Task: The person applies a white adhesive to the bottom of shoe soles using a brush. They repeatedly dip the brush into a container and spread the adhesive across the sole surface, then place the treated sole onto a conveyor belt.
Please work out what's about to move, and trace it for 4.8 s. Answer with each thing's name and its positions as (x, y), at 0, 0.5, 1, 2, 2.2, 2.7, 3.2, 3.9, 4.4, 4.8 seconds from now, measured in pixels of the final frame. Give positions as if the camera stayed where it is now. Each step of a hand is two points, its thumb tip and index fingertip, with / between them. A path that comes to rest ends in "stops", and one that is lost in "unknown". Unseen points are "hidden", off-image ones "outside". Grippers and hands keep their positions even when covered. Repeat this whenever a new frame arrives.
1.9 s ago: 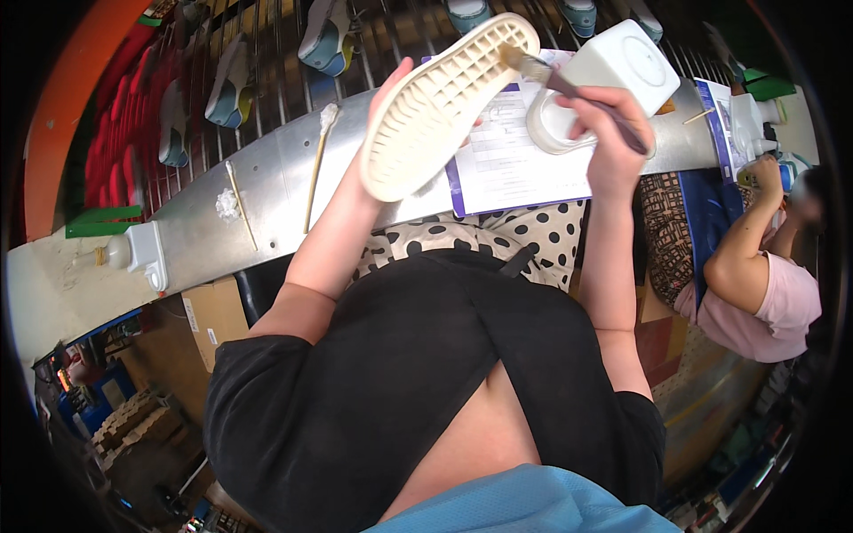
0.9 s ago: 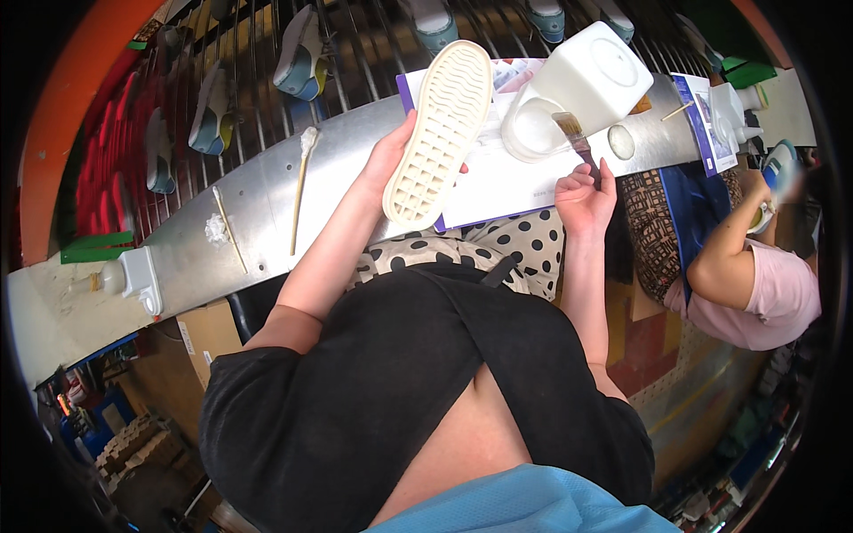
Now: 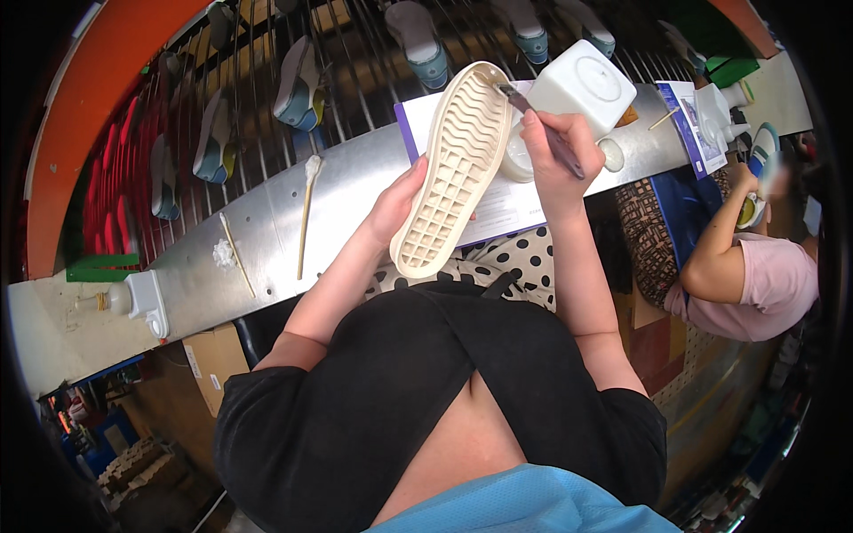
cream shoe sole: (456, 168) (438, 154) (424, 151) (436, 151) (420, 136) (403, 120) (411, 118) hidden hidden hidden
dark-handled glue brush: (536, 123) (487, 155) (479, 159) (477, 144) (463, 164) (438, 223) (482, 193) (569, 76) (558, 70) (561, 69)
left hand: (415, 155)/(464, 156) (399, 134)/(453, 140) (384, 131)/(437, 137) (393, 129)/(448, 132) (378, 117)/(431, 114) (361, 95)/(417, 93) (382, 104)/(419, 101) unknown
right hand: (530, 117)/(539, 123) (486, 163)/(490, 155) (486, 173)/(478, 167) (472, 170)/(468, 163) (461, 192)/(458, 185) (459, 235)/(448, 234) (518, 202)/(513, 195) (584, 83)/(583, 76) (562, 72)/(560, 68) (564, 73)/(561, 69)

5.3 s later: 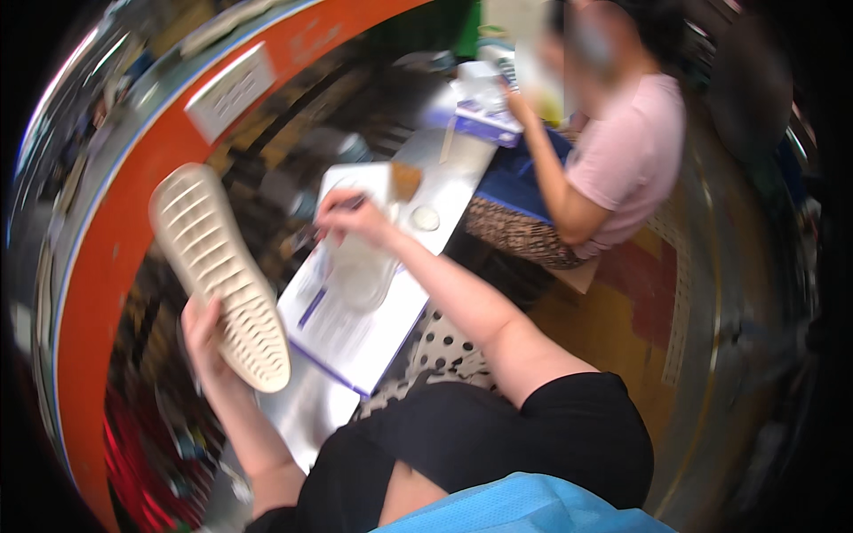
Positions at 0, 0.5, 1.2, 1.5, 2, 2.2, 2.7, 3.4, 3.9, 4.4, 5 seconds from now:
cream shoe sole: (221, 276) (282, 371) (321, 352) (321, 349) (316, 347) (301, 344) (303, 345) (276, 344) (277, 346) (249, 369) (310, 340)
dark-handled glue brush: (333, 216) (384, 273) (391, 269) (361, 317) (331, 325) (355, 399) (311, 348) (319, 394) (316, 316) (383, 278) (379, 277)
left hand: (213, 300)/(217, 277) (253, 372)/(278, 340) (295, 345)/(321, 324) (294, 343)/(324, 321) (290, 343)/(319, 322) (276, 338)/(303, 313) (276, 342)/(294, 312) (245, 344)/(266, 303) (252, 347)/(279, 321) (258, 396)/(243, 352) (274, 342)/(309, 319)
right hand: (320, 221)/(322, 220) (378, 273)/(378, 273) (414, 267)/(408, 267) (378, 311)/(373, 307) (337, 331)/(334, 329) (355, 402)/(354, 401) (326, 352)/(315, 354) (337, 397)/(324, 399) (326, 317)/(318, 315) (387, 283)/(381, 280) (405, 264)/(400, 271)

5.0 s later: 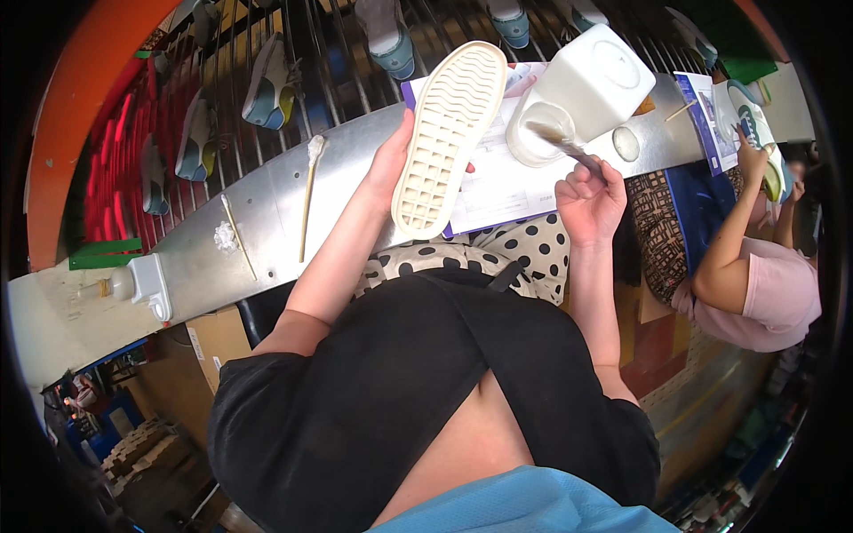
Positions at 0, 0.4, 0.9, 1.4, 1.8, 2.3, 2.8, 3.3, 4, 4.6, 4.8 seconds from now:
cream shoe sole: (448, 139) (460, 146) (459, 152) (432, 125) (436, 140) (444, 141) (425, 121) (408, 111) (362, 102) (415, 87) (436, 95)
dark-handled glue brush: (570, 149) (512, 149) (559, 114) (462, 190) (497, 118) (539, 89) (449, 165) (448, 213) (566, 134) (570, 128) (570, 128)
left hand: (404, 109)/(462, 117) (413, 116)/(475, 130) (408, 134)/(469, 143) (382, 98)/(447, 103) (388, 111)/(451, 120) (392, 114)/(457, 121) (369, 95)/(432, 92) (359, 77)/(426, 78) (322, 87)/(371, 68) (379, 73)/(427, 54) (399, 76)/(448, 57)
right hand: (604, 166)/(595, 166) (514, 161)/(520, 153) (557, 110)/(564, 116) (465, 200)/(469, 194) (505, 133)/(496, 126) (538, 104)/(534, 96) (465, 188)/(455, 182) (494, 230)/(476, 231) (566, 134)/(562, 129) (443, 205)/(439, 119) (417, 218)/(393, 147)

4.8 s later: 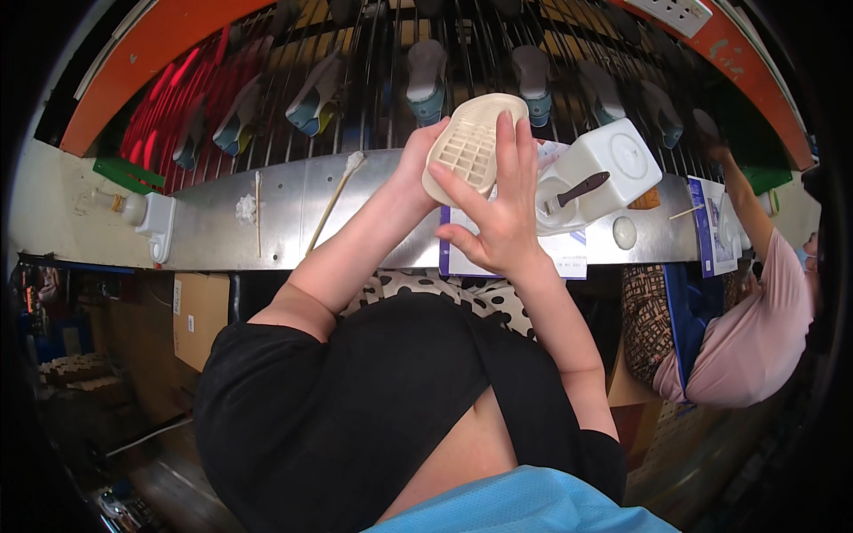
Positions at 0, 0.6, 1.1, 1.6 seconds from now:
left hand: (448, 119)/(491, 115) (460, 120)/(506, 120) (445, 114)/(491, 109) (445, 102)/(499, 103)
right hand: (432, 231)/(430, 169) (460, 231)/(471, 173) (445, 232)/(446, 196) (446, 244)/(442, 206)

